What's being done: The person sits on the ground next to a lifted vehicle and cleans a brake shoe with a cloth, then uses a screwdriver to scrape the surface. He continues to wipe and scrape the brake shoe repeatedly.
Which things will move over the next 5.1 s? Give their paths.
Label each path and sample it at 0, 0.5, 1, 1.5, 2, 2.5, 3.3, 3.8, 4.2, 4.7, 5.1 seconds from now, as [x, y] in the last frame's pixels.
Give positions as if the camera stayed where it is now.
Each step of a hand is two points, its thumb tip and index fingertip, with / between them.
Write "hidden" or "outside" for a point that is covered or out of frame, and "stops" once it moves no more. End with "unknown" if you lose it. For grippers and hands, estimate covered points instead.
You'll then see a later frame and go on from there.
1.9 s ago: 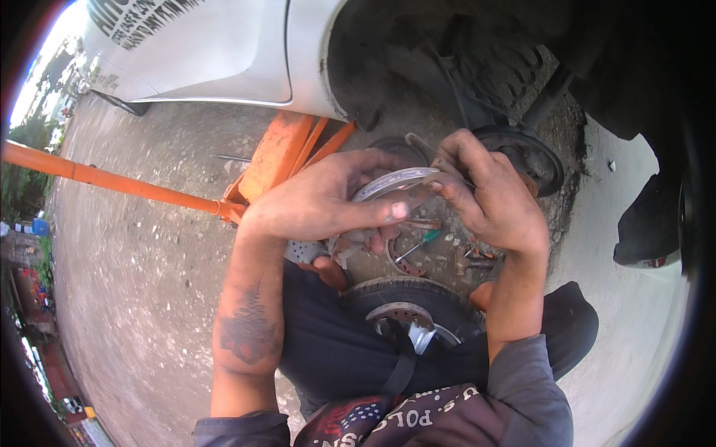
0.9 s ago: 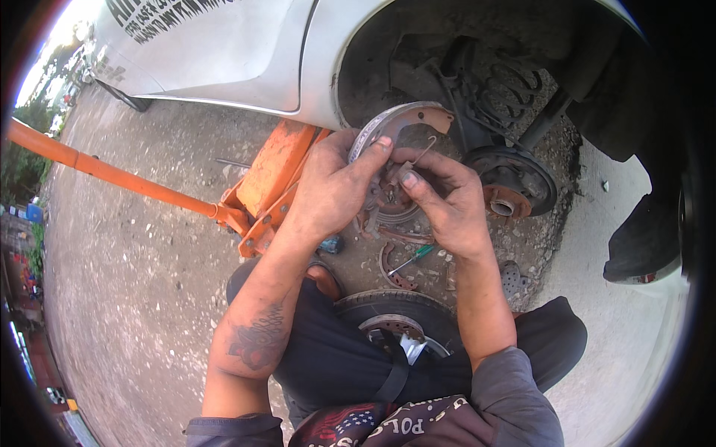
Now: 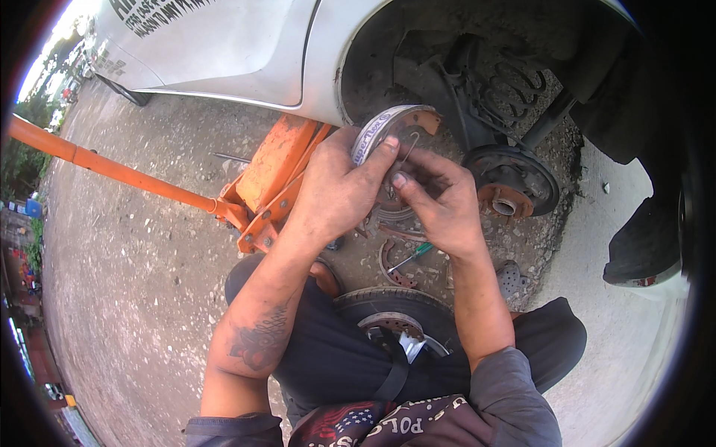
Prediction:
curved metal brake shoe with lever: [367, 148] [375, 148] [376, 144] [382, 145] [386, 149] [384, 168] [389, 164] [390, 152] [345, 121] [324, 131] [379, 124]
small hooked brake spring: [402, 164] [406, 164] [397, 159] [401, 162] [404, 165] [405, 172] [413, 178] [416, 165] [373, 122] [357, 123] hidden
left hand: [391, 140]/[380, 146] [400, 143]/[386, 148] [393, 160]/[383, 142] [403, 176]/[392, 150] [407, 181]/[397, 154] [405, 190]/[396, 173] [410, 196]/[407, 164] [409, 188]/[400, 153] [380, 145]/[367, 123] [374, 148]/[370, 125] [410, 162]/[393, 134]
right hand: [393, 181]/[390, 150] [407, 172]/[404, 143] [401, 163]/[395, 148] [404, 165]/[400, 151] [406, 162]/[403, 152] [408, 156]/[402, 157] [427, 157]/[412, 154] [422, 167]/[415, 160] [392, 229]/[405, 217] [415, 193]/[422, 187] [449, 195]/[445, 180]

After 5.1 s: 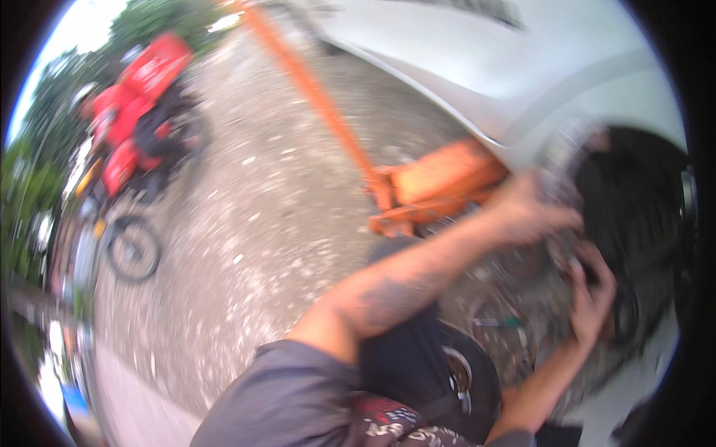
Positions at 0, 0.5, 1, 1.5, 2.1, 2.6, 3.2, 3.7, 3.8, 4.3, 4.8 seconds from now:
curved metal brake shoe with lever: [559, 184] [564, 182] [572, 193] [562, 195] [569, 212] [572, 211] [547, 187] [554, 169] [552, 167] [550, 180] [540, 189]
small hooked brake spring: hidden hidden hidden hidden hidden hidden hidden [560, 195] [561, 196] [553, 207] [554, 208]
left hand: [574, 220]/[569, 196] [572, 223]/[568, 200] [572, 229]/[567, 211] [567, 224]/[559, 207] [568, 244]/[565, 223] [571, 246]/[570, 227] [563, 209]/[561, 192] [564, 180]/[560, 168] [562, 180]/[558, 170] [562, 197]/[560, 176] [563, 194]/[554, 192]
right hand: [574, 267]/[576, 255] [580, 256]/[579, 244] [575, 259]/[580, 241] [564, 259]/[567, 241] [563, 263]/[566, 247] [575, 249]/[572, 238] [548, 229]/[553, 220] [552, 205]/[552, 204] [554, 206]/[551, 204] [547, 216]/[548, 211] [543, 215]/[543, 222]

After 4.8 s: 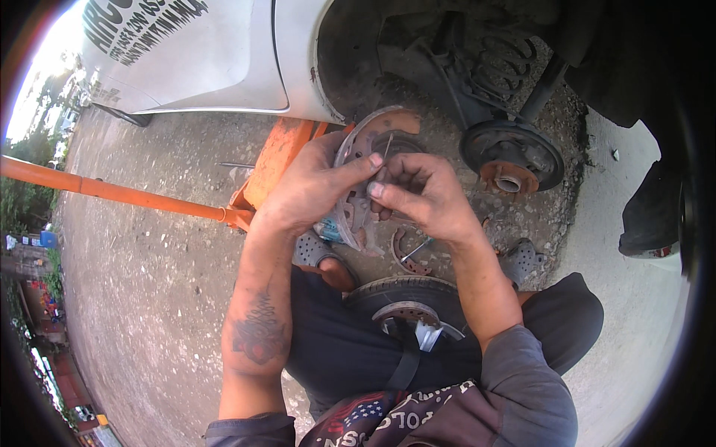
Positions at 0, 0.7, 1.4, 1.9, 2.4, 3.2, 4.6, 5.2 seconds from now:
curved metal brake shoe with lever: [351, 162] [355, 165] [312, 128] [328, 128] [319, 127] [329, 137] [360, 268] [416, 128]
small hooked brake spring: [381, 171] [386, 188] [399, 185] [391, 183] [398, 191] [398, 197] hidden hidden
left hand: [379, 152]/[375, 146] [380, 144]/[376, 137] [321, 113]/[321, 110] [345, 122]/[331, 126] [331, 129]/[333, 124] [346, 141]/[345, 137] [398, 268]/[380, 243] [306, 119]/[352, 128]
right hand: [370, 191]/[378, 195] [378, 218]/[373, 208] [376, 194]/[380, 180] [371, 192]/[376, 194] [377, 195]/[380, 191] [384, 216]/[385, 185] [408, 230]/[406, 194] [416, 167]/[415, 160]

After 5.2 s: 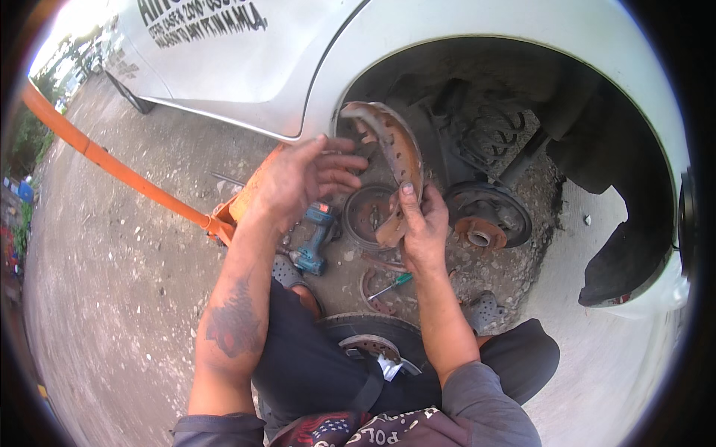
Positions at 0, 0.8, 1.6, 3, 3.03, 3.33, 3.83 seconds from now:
curved metal brake shoe with lever: [403, 159] [375, 170] [380, 186] [385, 213] [386, 213] [386, 203] [394, 194]
small hooked brake spring: hidden hidden [405, 178] [383, 200] [383, 200] [383, 191] [378, 194]
left hand: [321, 132]/[353, 149] [363, 167]/[366, 178] [371, 189]/[368, 196] [381, 203]/[385, 205] [381, 203]/[386, 207] [382, 197]/[385, 199] [381, 206]/[387, 190]
right hand: [398, 188]/[397, 185] [375, 200]/[376, 192] [410, 189]/[411, 170] [387, 213]/[391, 193] [387, 214]/[391, 194] [391, 212]/[392, 192] [382, 221]/[389, 203]

